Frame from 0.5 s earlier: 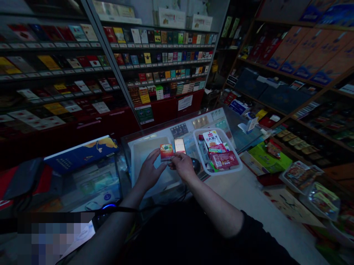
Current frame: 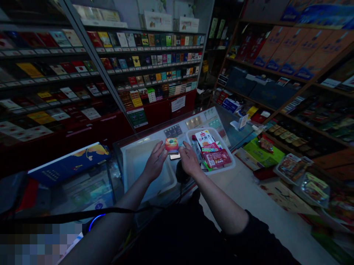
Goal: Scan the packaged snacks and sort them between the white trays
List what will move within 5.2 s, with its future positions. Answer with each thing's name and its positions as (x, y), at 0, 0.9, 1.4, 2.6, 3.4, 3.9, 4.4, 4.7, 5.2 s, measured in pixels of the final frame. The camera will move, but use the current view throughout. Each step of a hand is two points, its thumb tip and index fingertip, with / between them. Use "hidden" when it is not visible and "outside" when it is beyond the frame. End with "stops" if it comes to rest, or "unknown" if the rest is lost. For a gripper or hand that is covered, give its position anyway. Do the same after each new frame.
small orange and white box: (172, 146) (189, 146) (189, 149) (189, 150) (190, 148) (189, 146) (194, 134) (197, 134) (196, 136)
left hand: (166, 150)/(168, 144) (180, 148)/(183, 144) (181, 150)/(183, 147) (184, 150)/(186, 149) (184, 150)/(185, 146) (184, 148)/(185, 144) (191, 133)/(189, 131) (194, 132)/(195, 133) (189, 143)/(187, 141)
right hand: (181, 146)/(175, 148) (197, 148)/(191, 147) (196, 152)/(192, 151) (195, 153)/(192, 149) (194, 156)/(193, 148) (193, 154)/(193, 147) (192, 139)/(193, 137) (196, 138)/(198, 136) (226, 155)/(229, 152)

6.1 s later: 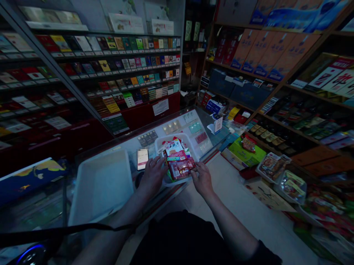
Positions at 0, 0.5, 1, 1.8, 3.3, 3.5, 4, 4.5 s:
white and blue snack packet: hidden hidden hidden (162, 174) (141, 165) (143, 166) (132, 163) (103, 183)
left hand: (161, 173)/(170, 168) (169, 164)/(174, 166) (160, 158)/(165, 156) (157, 166)/(160, 166) (128, 162)/(130, 163) (129, 162)/(131, 163) (119, 160)/(120, 162) (87, 176)/(90, 179)
right hand: (193, 171)/(191, 171) (184, 175)/(181, 175) (163, 175)/(170, 169) (169, 175)/(168, 174) (154, 164)/(152, 164) (155, 165)/(153, 165) (146, 163)/(145, 164) (115, 186)/(115, 184)

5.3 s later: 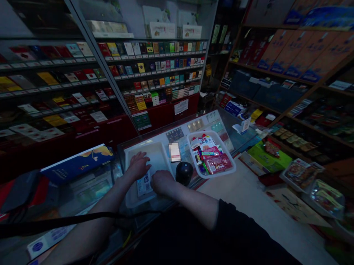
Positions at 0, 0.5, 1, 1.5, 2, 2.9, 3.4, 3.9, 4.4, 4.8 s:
green gum pack: hidden (208, 153) (208, 153) (208, 152) (201, 152) (190, 157) (181, 155) (155, 158) (151, 162) (151, 159)
left hand: (149, 165)/(149, 161) (186, 155)/(185, 156) (201, 156)/(201, 154) (202, 156)/(203, 154) (189, 156)/(196, 152) (178, 161)/(186, 156) (168, 160)/(176, 153) (145, 167)/(149, 158) (152, 162)/(153, 155) (173, 156)/(175, 150)
right hand: (153, 184)/(154, 181) (192, 160)/(192, 161) (215, 158)/(215, 155) (214, 158)/(214, 154) (209, 161)/(208, 154) (201, 167)/(198, 157) (192, 164)/(190, 156) (165, 168)/(163, 159) (171, 161)/(171, 152) (195, 145)/(197, 143)

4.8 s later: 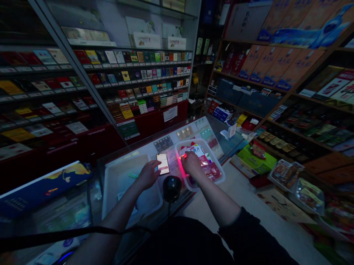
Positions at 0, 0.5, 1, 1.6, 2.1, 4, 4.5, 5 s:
small orange and white box: hidden hidden (179, 153) (175, 159) (175, 159) (173, 163) (172, 164) (177, 162)
left hand: (159, 170)/(162, 164) (174, 164)/(176, 160) (176, 165)/(180, 161) (172, 163)/(171, 172) (170, 166)/(172, 166) (167, 165)/(169, 171) (166, 165)/(168, 172) (170, 164)/(173, 169)
right hand: (183, 157)/(185, 154) (186, 153)/(188, 153) (187, 153)/(186, 155) (181, 163)/(178, 160) (182, 164)/(178, 162) (180, 167)/(177, 170) (179, 168)/(177, 172) (183, 168)/(181, 167)

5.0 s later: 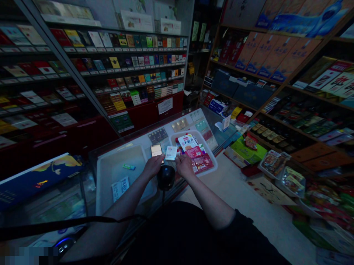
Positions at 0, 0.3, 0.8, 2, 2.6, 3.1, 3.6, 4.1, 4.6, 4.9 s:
small orange and white box: (171, 153) (171, 154) (170, 153) (133, 173) stops
red and white snack bag: (188, 144) (188, 144) (188, 144) (188, 144) (188, 144) (191, 145) (190, 142) (172, 144) (162, 150) (161, 151)
left hand: (163, 154)/(167, 159) (163, 155)/(167, 160) (161, 157)/(167, 156) (119, 172)/(118, 166) (177, 153)/(175, 151) (183, 140)/(180, 136) (179, 138)/(177, 139) (156, 140)/(156, 141) (147, 139)/(148, 140) (147, 141)/(148, 142)
right hand: (176, 158)/(174, 157) (177, 159)/(175, 159) (175, 158)/(174, 155) (141, 165)/(145, 157) (193, 151)/(197, 148) (201, 153)/(201, 151) (203, 148)/(200, 147) (188, 149)/(186, 149) (175, 158)/(173, 158) (174, 159)/(173, 159)

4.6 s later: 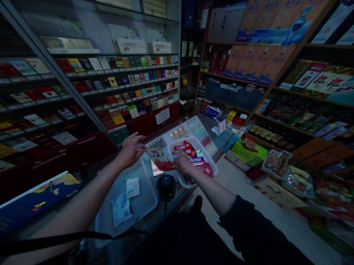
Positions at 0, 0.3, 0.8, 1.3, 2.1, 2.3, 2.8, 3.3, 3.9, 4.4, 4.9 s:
red and white snack bag: (160, 159) (159, 160) (155, 161) (130, 172) (118, 206) (128, 193) stops
dark red snack packet: (205, 170) (205, 170) (205, 170) (205, 170) (205, 170) (205, 170) (196, 172) (199, 172) (197, 167) (181, 160) (176, 161)
left hand: (145, 149)/(146, 150) (145, 151)/(146, 153) (138, 156)/(140, 158) (111, 170)/(111, 171) (119, 183)/(120, 178) (145, 173)/(146, 171) (180, 170)/(181, 169) (189, 171)/(188, 170) (184, 165)/(183, 166) (168, 157)/(167, 160) (161, 160)/(162, 162)
right hand: (174, 167)/(172, 166) (174, 167)/(172, 167) (172, 165)/(171, 165) (153, 170)/(152, 171) (139, 191)/(141, 187) (157, 177)/(157, 174) (201, 166)/(202, 163) (206, 172)/(210, 168) (209, 163)/(209, 166) (193, 156)/(192, 158) (188, 158)/(186, 159)

